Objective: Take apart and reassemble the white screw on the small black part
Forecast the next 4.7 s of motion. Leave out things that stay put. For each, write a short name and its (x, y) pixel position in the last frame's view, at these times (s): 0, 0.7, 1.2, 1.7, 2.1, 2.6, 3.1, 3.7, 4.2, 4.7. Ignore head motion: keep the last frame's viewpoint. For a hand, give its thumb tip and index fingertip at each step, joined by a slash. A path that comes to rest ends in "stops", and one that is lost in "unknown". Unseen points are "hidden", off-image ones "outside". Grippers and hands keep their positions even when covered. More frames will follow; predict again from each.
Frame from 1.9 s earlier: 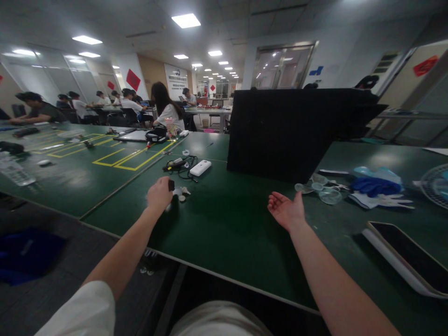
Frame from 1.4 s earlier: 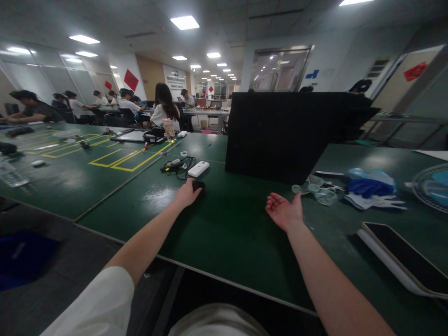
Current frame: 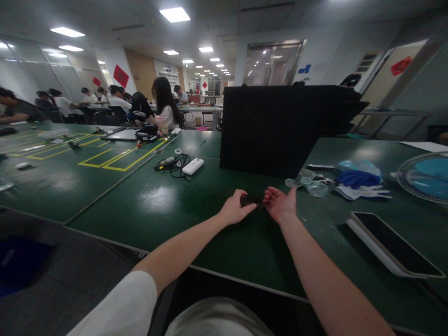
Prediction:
small black plastic housing: (249, 200) (216, 192) (219, 200) (221, 203) (218, 198) (220, 201) (222, 204) (220, 203) (219, 202) (179, 191)
white plastic screw: (236, 206) (236, 206) (236, 206) (236, 206) (242, 207) (246, 199) (231, 204) (230, 204) (229, 204) (188, 191)
small round white disc: hidden (230, 218) (229, 203) (224, 203) (218, 199) (221, 202) (224, 205) (223, 204) (222, 203) (181, 191)
left hand: (254, 205)/(247, 196) (218, 196)/(213, 187) (220, 207)/(218, 194) (224, 209)/(220, 197) (218, 203)/(214, 192) (222, 206)/(218, 195) (225, 210)/(223, 198) (224, 209)/(222, 198) (223, 208)/(220, 196) (180, 196)/(179, 185)
right hand: (296, 188)/(272, 187) (228, 222)/(227, 220) (231, 209)/(231, 210) (236, 205)/(231, 202) (244, 209)/(239, 205) (247, 199)/(247, 198) (234, 205)/(233, 206) (284, 183)/(262, 187) (287, 186)/(266, 186) (288, 187)/(266, 186)

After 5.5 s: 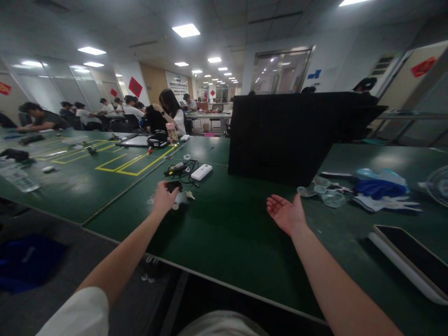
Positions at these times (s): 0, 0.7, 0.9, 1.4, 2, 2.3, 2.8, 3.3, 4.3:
small black plastic housing: (174, 187) (235, 198) (260, 214) (233, 194) (224, 204) (229, 209) stops
white plastic screw: (190, 195) (190, 195) (190, 195) (190, 195) hidden hidden hidden (248, 219) (240, 212)
small round white disc: (176, 206) (176, 206) (176, 206) (176, 206) (241, 226) (238, 211) (234, 210) stops
left hand: (178, 188)/(169, 183) (237, 203)/(232, 193) (261, 220)/(255, 207) (233, 199)/(229, 190) (225, 210)/(222, 197) (230, 217)/(228, 204) (235, 221)/(233, 207) (231, 216)/(228, 203) (234, 217)/(230, 205)
right hand: (299, 195)/(277, 194) (300, 196)/(277, 195) (302, 196)/(277, 195) (254, 207)/(254, 207) (241, 228)/(237, 227) (240, 213)/(235, 210) (237, 213)/(236, 208) (251, 224)/(246, 219) (244, 210)/(245, 207)

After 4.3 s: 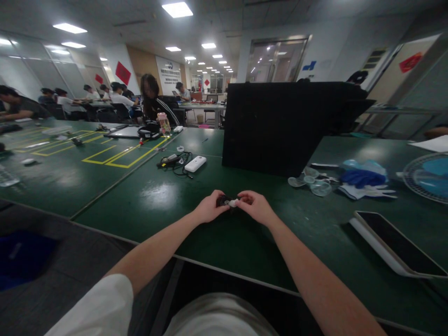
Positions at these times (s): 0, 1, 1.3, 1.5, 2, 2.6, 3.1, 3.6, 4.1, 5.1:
small black plastic housing: (224, 202) (192, 190) (172, 186) (173, 184) (174, 177) (206, 184) (190, 184) (205, 182) (261, 205) (224, 199)
white plastic screw: (234, 203) (201, 191) (181, 187) (179, 189) (190, 187) hidden hidden hidden hidden hidden
small round white disc: (227, 203) (194, 190) (174, 187) (176, 190) (179, 197) hidden hidden hidden hidden (235, 201)
left hand: (228, 207)/(224, 196) (196, 194)/(194, 185) (175, 191)/(173, 181) (171, 191)/(179, 184) (176, 178)/(169, 175) (207, 188)/(202, 180) (192, 187)/(186, 180) (206, 183)/(199, 179) (266, 210)/(257, 200) (225, 206)/(223, 194)
right hand: (238, 200)/(239, 197) (298, 185)/(276, 184) (297, 185)/(277, 184) (296, 185)/(276, 184) (296, 185)/(275, 184) (295, 185)/(276, 185) (295, 185)/(276, 184) (296, 185)/(276, 184) (299, 185)/(275, 185) (236, 203)/(234, 198)

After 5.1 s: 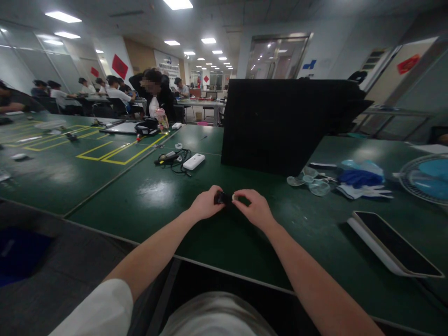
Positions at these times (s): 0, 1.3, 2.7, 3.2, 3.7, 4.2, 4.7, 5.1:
small black plastic housing: (223, 198) (225, 201) (226, 202) (221, 200) (192, 187) (168, 177) (205, 179) (196, 177)
white plastic screw: hidden (238, 201) (236, 202) (231, 201) (180, 186) (258, 215) stops
small round white disc: (234, 200) (227, 202) (229, 203) (224, 201) (199, 198) (174, 196) stops
left hand: (224, 205)/(222, 193) (227, 206)/(225, 195) (231, 207)/(226, 197) (225, 205)/(222, 195) (174, 189)/(181, 180) (170, 178)/(162, 173) (204, 184)/(201, 175) (199, 180)/(193, 173)
right hand: (236, 202)/(233, 197) (239, 203)/(236, 198) (299, 182)/(275, 181) stops

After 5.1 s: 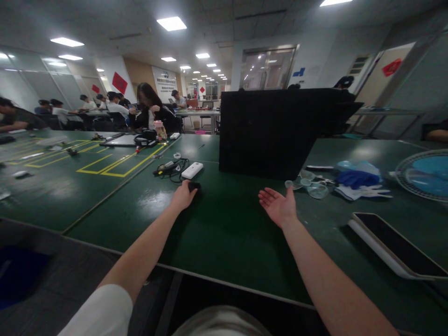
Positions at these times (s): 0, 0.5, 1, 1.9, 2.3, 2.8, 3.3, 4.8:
small black plastic housing: (194, 186) (256, 213) (220, 190) (223, 208) stops
white plastic screw: (253, 222) (253, 222) (253, 222) (253, 222) (253, 222) (244, 204) (231, 210) (234, 211)
small round white disc: (173, 206) (173, 206) (173, 206) (229, 210) stops
left hand: (197, 188)/(190, 182) (260, 219)/(254, 207) (221, 193)/(216, 185) (229, 217)/(226, 204) (224, 212)/(220, 201) (227, 212)/(223, 202) (229, 217)/(225, 204) (227, 215)/(224, 200)
right hand: (292, 187)/(270, 187) (297, 190)/(272, 187) (245, 210)/(245, 203) (233, 211)/(230, 210) (253, 223)/(253, 214) (244, 205)/(243, 204) (234, 210)/(231, 210) (290, 186)/(264, 191)

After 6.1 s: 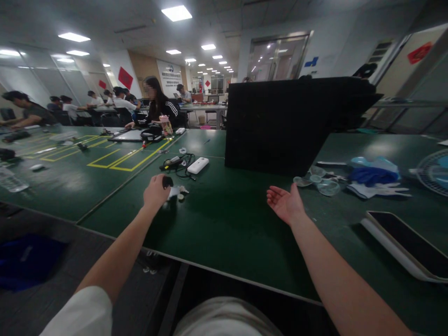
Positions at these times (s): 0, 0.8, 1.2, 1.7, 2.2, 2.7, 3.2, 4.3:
small black plastic housing: (167, 182) (251, 203) (265, 210) (222, 194) (228, 204) (231, 202) stops
white plastic screw: (183, 189) (183, 189) (183, 189) (183, 189) (183, 189) (183, 189) hidden (241, 204)
small round white disc: (181, 197) hidden hidden (244, 213) (233, 204) stops
left hand: (170, 186)/(166, 176) (253, 208)/(250, 197) (267, 216)/(264, 204) (224, 199)/(223, 188) (234, 213)/(235, 200) stops
right hand: (295, 185)/(275, 186) (302, 187)/(277, 186) (301, 184)/(276, 186) (244, 215)/(239, 211) (235, 209)/(231, 209) (254, 202)/(252, 202) (244, 207)/(238, 205) (244, 203)/(244, 202)

